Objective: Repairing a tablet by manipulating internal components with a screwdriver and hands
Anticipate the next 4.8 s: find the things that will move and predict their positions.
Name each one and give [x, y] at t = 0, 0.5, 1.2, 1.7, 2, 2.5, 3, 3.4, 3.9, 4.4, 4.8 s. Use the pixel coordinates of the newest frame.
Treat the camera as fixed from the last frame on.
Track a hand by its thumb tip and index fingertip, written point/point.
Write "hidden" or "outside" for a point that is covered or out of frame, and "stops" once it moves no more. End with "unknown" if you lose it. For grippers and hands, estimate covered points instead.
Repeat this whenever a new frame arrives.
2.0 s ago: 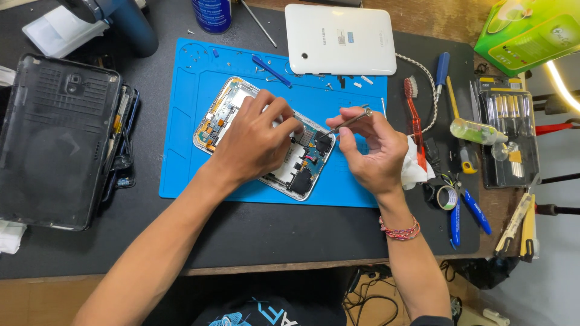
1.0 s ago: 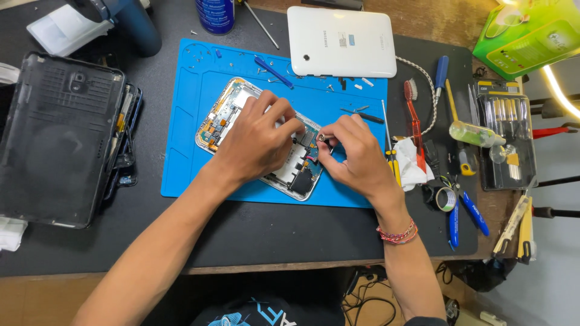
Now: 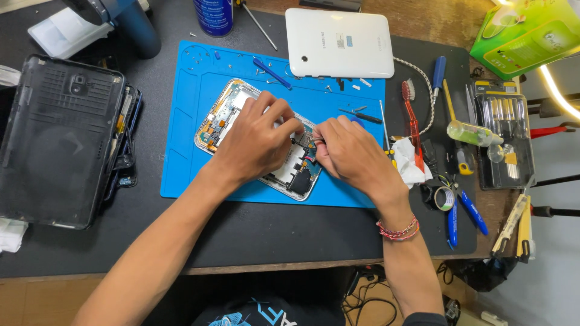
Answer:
slim metal precision screwdriver: [319, 140] [322, 140] [318, 142] [323, 144] [330, 137] [333, 133] [329, 130] [328, 130] [336, 131] [346, 128] [336, 138]
left hand: [285, 128]/[293, 133] [285, 129]/[293, 131] [285, 128]/[295, 131] [285, 128]/[294, 132] [284, 128]/[294, 132] [284, 129]/[294, 132] [285, 128]/[294, 132] [285, 128]/[294, 132] [284, 129]/[293, 132] [309, 136]/[314, 132] [306, 130]/[308, 131]
right hand: [320, 141]/[322, 142] [323, 144]/[321, 143] [321, 142]/[324, 143] [325, 144]/[325, 143] [329, 142]/[328, 140] [318, 155]/[322, 136] [316, 153]/[323, 133] [318, 151]/[319, 134] [328, 142]/[328, 136] [327, 140]/[329, 130] [316, 145]/[320, 134]

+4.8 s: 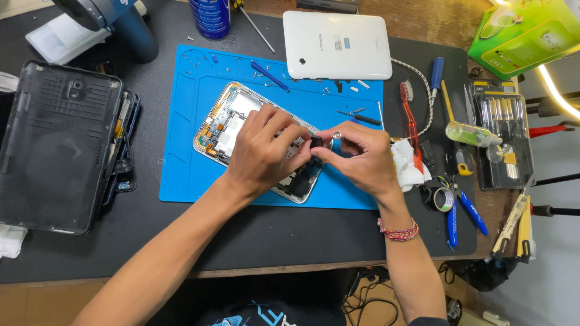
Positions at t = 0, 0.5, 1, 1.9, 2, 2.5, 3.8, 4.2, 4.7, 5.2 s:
slim metal precision screwdriver: [334, 139] [336, 148] [345, 136] [371, 117] [370, 117] [364, 119] [356, 130] [347, 137] stops
small black speaker module: [316, 143] [315, 147] [319, 138] [347, 122] [346, 122] [340, 122] stops
left hand: [305, 132]/[307, 132] [304, 133]/[303, 136] [303, 134]/[303, 136] [305, 136]/[304, 136] [305, 136]/[304, 137] [303, 136]/[303, 137] [282, 117]/[283, 120] [282, 117]/[283, 120] [308, 182]/[307, 136] [304, 206]/[316, 128]
right hand: [315, 147]/[319, 135] [312, 151]/[315, 142] [323, 140]/[329, 130] [357, 116]/[355, 116] [356, 118]/[356, 118] [348, 123]/[349, 119] [357, 122]/[347, 118] [340, 131]/[343, 131] [344, 130]/[348, 131] [348, 129]/[351, 133]

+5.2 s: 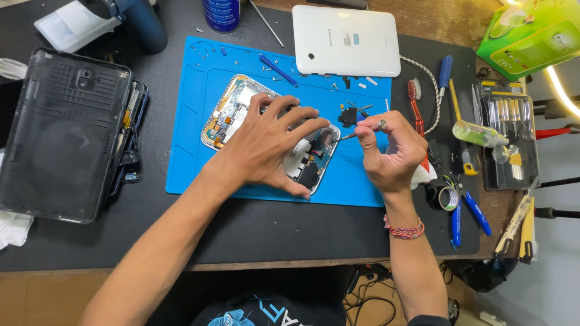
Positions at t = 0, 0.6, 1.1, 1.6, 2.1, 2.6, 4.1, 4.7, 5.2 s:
opened tablet with exposed circuitry: [271, 135] [270, 122] [269, 118] stops
slim metal precision screwdriver: [360, 133] [366, 131] [350, 143] [346, 147] [348, 144] [352, 128] [334, 119] [330, 119] [329, 120]
left hand: [311, 201]/[325, 123] [325, 172]/[311, 101] [319, 174]/[318, 103] [318, 174]/[318, 104] [318, 174]/[318, 104] [320, 169]/[318, 104] stops
right hand: [359, 124]/[361, 129] [370, 123]/[368, 127] [348, 138]/[350, 139] [342, 143]/[342, 144] [345, 137]/[346, 140] [355, 122]/[353, 124] [335, 117]/[349, 98] [328, 121]/[336, 107] [331, 124]/[331, 106]

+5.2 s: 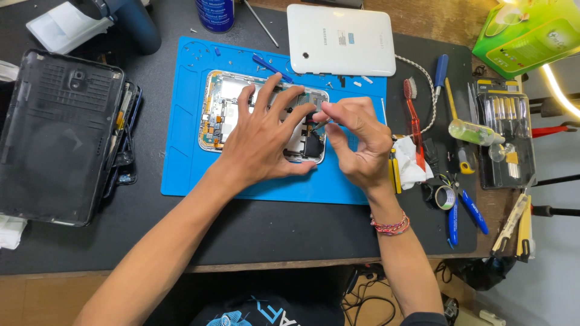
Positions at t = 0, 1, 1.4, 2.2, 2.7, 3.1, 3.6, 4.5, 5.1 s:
slim metal precision screwdriver: [323, 120] [307, 132] [318, 152] [344, 116] [336, 120] [333, 122] [334, 119] [330, 118] [336, 118]
right hand: [325, 124]/[324, 106] [313, 128]/[305, 123] [312, 156]/[312, 155] [339, 117]/[340, 114] [328, 122]/[332, 121] [321, 122]/[328, 115] [328, 120]/[325, 108] [330, 120]/[340, 101] [349, 115]/[358, 96]

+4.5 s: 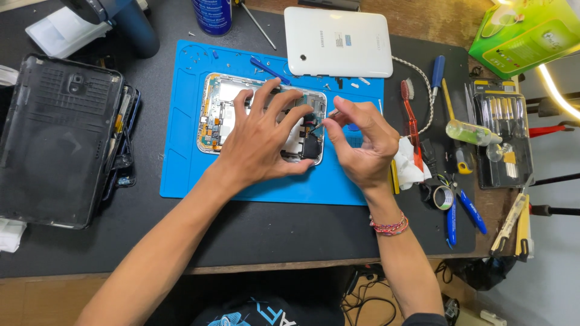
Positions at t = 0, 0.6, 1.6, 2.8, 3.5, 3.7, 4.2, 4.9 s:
slim metal precision screwdriver: [327, 120] [333, 119] [361, 108] [354, 119] [327, 139] [337, 138] stops
left hand: [310, 165]/[308, 111] [313, 162]/[308, 114] [326, 171]/[328, 127] [328, 171]/[324, 110] [275, 139]/[303, 98] [274, 138]/[301, 99] stops
right hand: [327, 121]/[337, 102] [345, 116]/[354, 97] [373, 104]/[382, 85] [364, 114]/[374, 98] [326, 137]/[333, 121] [334, 133]/[342, 118] [332, 134]/[338, 121] [332, 136]/[339, 125]

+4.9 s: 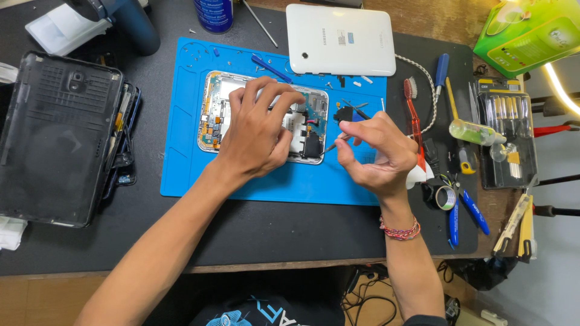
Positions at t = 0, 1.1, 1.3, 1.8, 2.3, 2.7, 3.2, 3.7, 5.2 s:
left hand: [276, 134]/[301, 101] [288, 126]/[301, 105] [289, 125]/[301, 106] [291, 125]/[300, 108] stops
right hand: [334, 136]/[340, 125] [329, 140]/[329, 136] [332, 143]/[327, 144] [335, 144]/[342, 124] [333, 147]/[344, 144] [331, 150]/[339, 147] [339, 145]/[340, 142] [330, 145]/[348, 133] [330, 145]/[333, 133]

